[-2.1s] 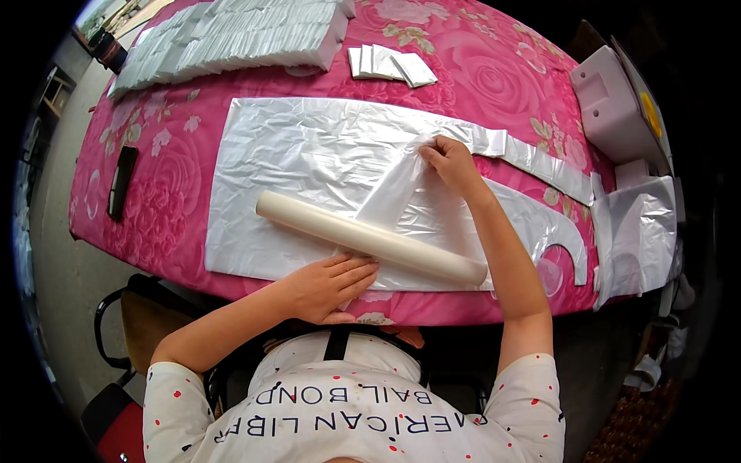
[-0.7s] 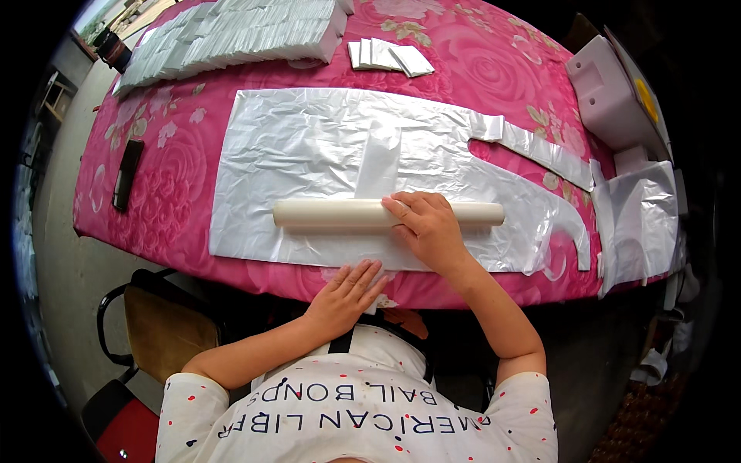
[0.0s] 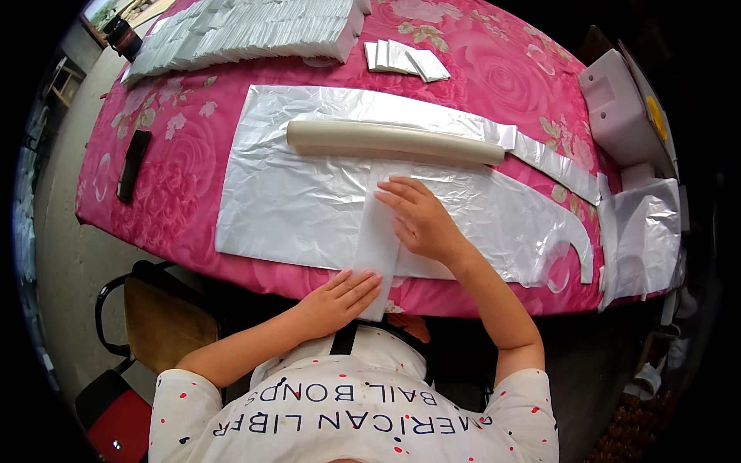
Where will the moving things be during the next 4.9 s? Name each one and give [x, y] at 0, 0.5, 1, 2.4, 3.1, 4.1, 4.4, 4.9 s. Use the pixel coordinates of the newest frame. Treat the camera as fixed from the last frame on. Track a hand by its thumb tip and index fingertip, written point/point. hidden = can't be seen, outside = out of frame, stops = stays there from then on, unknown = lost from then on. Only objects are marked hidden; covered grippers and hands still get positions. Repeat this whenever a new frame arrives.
white plastic apron: [380, 231] [386, 242] [392, 196] [387, 204] [390, 208] [294, 303] [313, 304] [436, 69]
left hand: [355, 309]/[376, 287] [364, 286]/[383, 250] [377, 238]/[375, 191] [372, 230]/[368, 200] [405, 237]/[385, 176] [302, 304]/[314, 307] [313, 320]/[312, 306] [317, 312]/[325, 291]
right hand: [396, 220]/[378, 197] [404, 264]/[389, 247] [402, 215]/[403, 227] [399, 213]/[402, 221] [390, 207]/[404, 218] [285, 311]/[281, 266] [333, 289]/[335, 284] [443, 74]/[454, 70]

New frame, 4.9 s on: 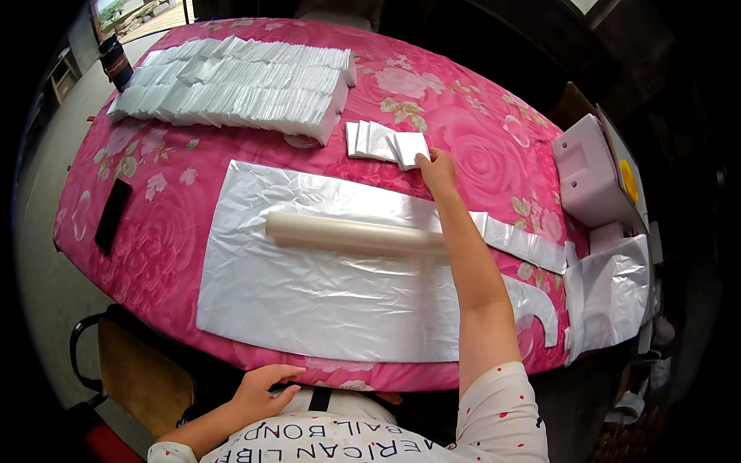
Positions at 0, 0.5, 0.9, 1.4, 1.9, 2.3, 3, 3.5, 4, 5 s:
cream plastic pipe: [365, 235] [365, 235] [380, 235] [389, 288] [427, 316] [439, 325] [428, 316] [436, 319] [431, 319] [430, 319]
white plastic apron: [345, 271] [345, 271] [345, 271] [345, 271] [366, 266] [353, 269] [327, 259] [354, 275] [345, 267] [346, 269]
left hand: [294, 388]/[301, 370] [321, 368]/[331, 351] [375, 276]/[392, 247] [375, 289]/[400, 281] [423, 328]/[438, 320] [394, 320]/[391, 319] [258, 271]/[255, 267] [311, 248]/[319, 234] [416, 308]/[422, 276] [416, 310]/[422, 278]
right hand: [418, 154]/[429, 149] [399, 314]/[410, 284] [444, 321]/[461, 291] [526, 298]/[536, 286] [523, 316]/[530, 318] [389, 406]/[404, 382] [414, 390]/[423, 382] [419, 393]/[427, 382] [418, 357]/[428, 362] [590, 220]/[587, 199]

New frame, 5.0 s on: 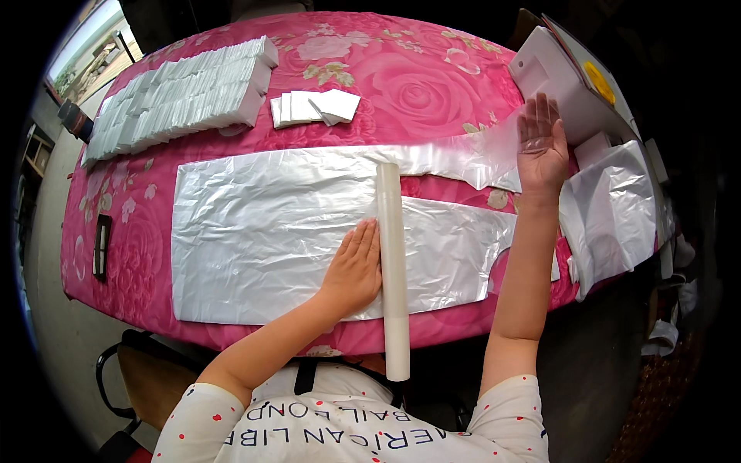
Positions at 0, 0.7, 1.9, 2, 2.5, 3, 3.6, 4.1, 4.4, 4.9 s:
cream plastic pipe: [394, 270] [394, 270] [248, 263] [235, 262] [206, 265] [244, 259] [270, 326] stops
white plastic apron: [295, 234] [264, 236] [246, 244] [233, 241] [203, 238] [249, 218] [277, 302] [274, 308] [276, 305] [280, 298]
left hand: [379, 264]/[379, 228] [386, 269]/[384, 227] [214, 364]/[203, 334] [216, 361]/[202, 332] [224, 359]/[220, 328] [243, 338]/[255, 316] [234, 372]/[275, 389] [228, 369]/[272, 390] [224, 373]/[274, 389] [231, 379]/[276, 390]
right hand: [556, 123]/[545, 100] [277, 277]/[268, 245] [245, 272]/[229, 241] [218, 268]/[205, 241] [190, 239]/[212, 200] [212, 259]/[228, 238] [328, 201]/[328, 199] [297, 241]/[303, 240] [303, 232]/[311, 237] [308, 211]/[315, 226]

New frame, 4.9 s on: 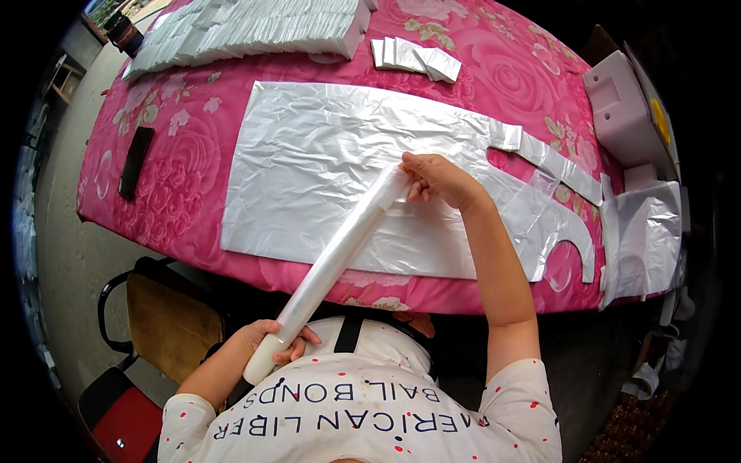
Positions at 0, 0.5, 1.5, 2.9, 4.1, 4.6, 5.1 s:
cream plastic pipe: [324, 272] [321, 283] [386, 221] [443, 217] [417, 166] stops
white plastic apron: [345, 243] [370, 227] [401, 188] [396, 223] [391, 232] [391, 241] [400, 191]
left hand: [272, 326]/[317, 343] [273, 337]/[311, 348] [384, 283]/[398, 236] [374, 319]/[402, 282] [363, 304]/[387, 293] [371, 275]/[389, 240] [390, 261]/[394, 216]
right hand: [401, 157]/[399, 175] [427, 162]/[429, 170] [434, 136]/[435, 144] [457, 239]/[459, 207] [408, 267]/[385, 247] [409, 259]/[397, 244] [403, 222]/[405, 227]

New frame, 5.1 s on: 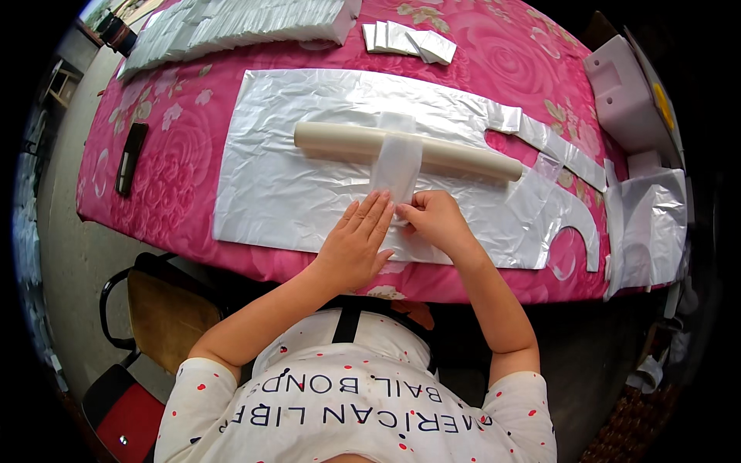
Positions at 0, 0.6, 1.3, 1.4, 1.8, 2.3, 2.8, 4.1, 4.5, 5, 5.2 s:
white plastic apron: [395, 176] [393, 176] [384, 230] [384, 230] [388, 231] [393, 200] [399, 204] [289, 306] [389, 66] [454, 46] [454, 46]
left hand: [386, 249]/[388, 202] [384, 235]/[386, 194] [359, 267]/[377, 243] [359, 267]/[377, 242] [363, 259]/[381, 237] [375, 206]/[362, 167] [417, 242]/[399, 175] [302, 309]/[304, 306] [316, 305]/[319, 286] [312, 287]/[319, 272] [329, 290]/[338, 278]
right hand: [399, 208]/[401, 213] [406, 218]/[397, 197] [403, 254]/[390, 242] [403, 255]/[389, 242] [411, 249]/[402, 236] [408, 211]/[409, 220] [407, 211]/[412, 223] [293, 314]/[275, 278] [415, 79]/[414, 78] [467, 135]/[484, 110] [497, 220]/[517, 194]

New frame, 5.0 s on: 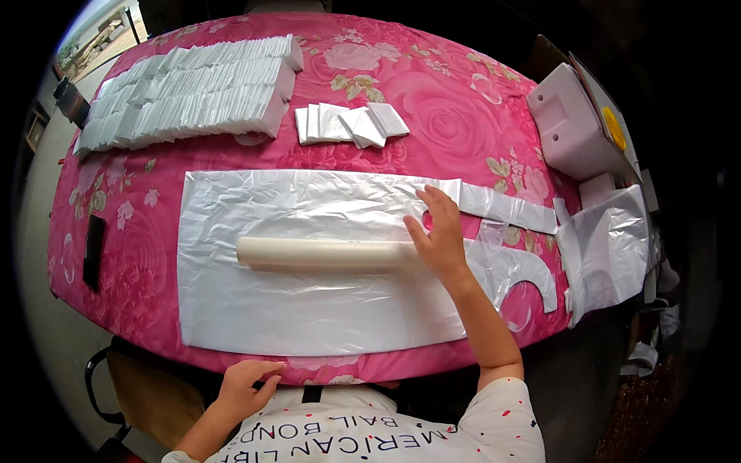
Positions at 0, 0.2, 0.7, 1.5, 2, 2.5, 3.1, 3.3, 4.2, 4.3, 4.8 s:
white plastic apron: [330, 275] [330, 275] [355, 270] [345, 278] [347, 285] [345, 280] [341, 263] stops
chair with black armrests: hidden hidden hidden hidden hidden hidden [464, 450] [464, 450] [456, 420] [456, 410] [468, 426]
left hand: [278, 379]/[282, 366] [294, 380]/[300, 369] [314, 389]/[320, 378] [231, 320]/[232, 297] [229, 322]/[231, 303] [230, 319]/[234, 299] [229, 407]/[226, 389] [228, 422]/[226, 409] [202, 432]/[192, 424] [199, 420]/[191, 412] [202, 406]/[194, 396]
right hand: [407, 219]/[423, 191] [445, 294]/[462, 267] [500, 262]/[500, 257] [447, 209]/[458, 174] [500, 200]/[498, 187] [556, 220]/[558, 207] [457, 402]/[470, 386] [447, 416]/[459, 401] [456, 430]/[461, 414] [455, 420]/[460, 403] [458, 407]/[461, 393]

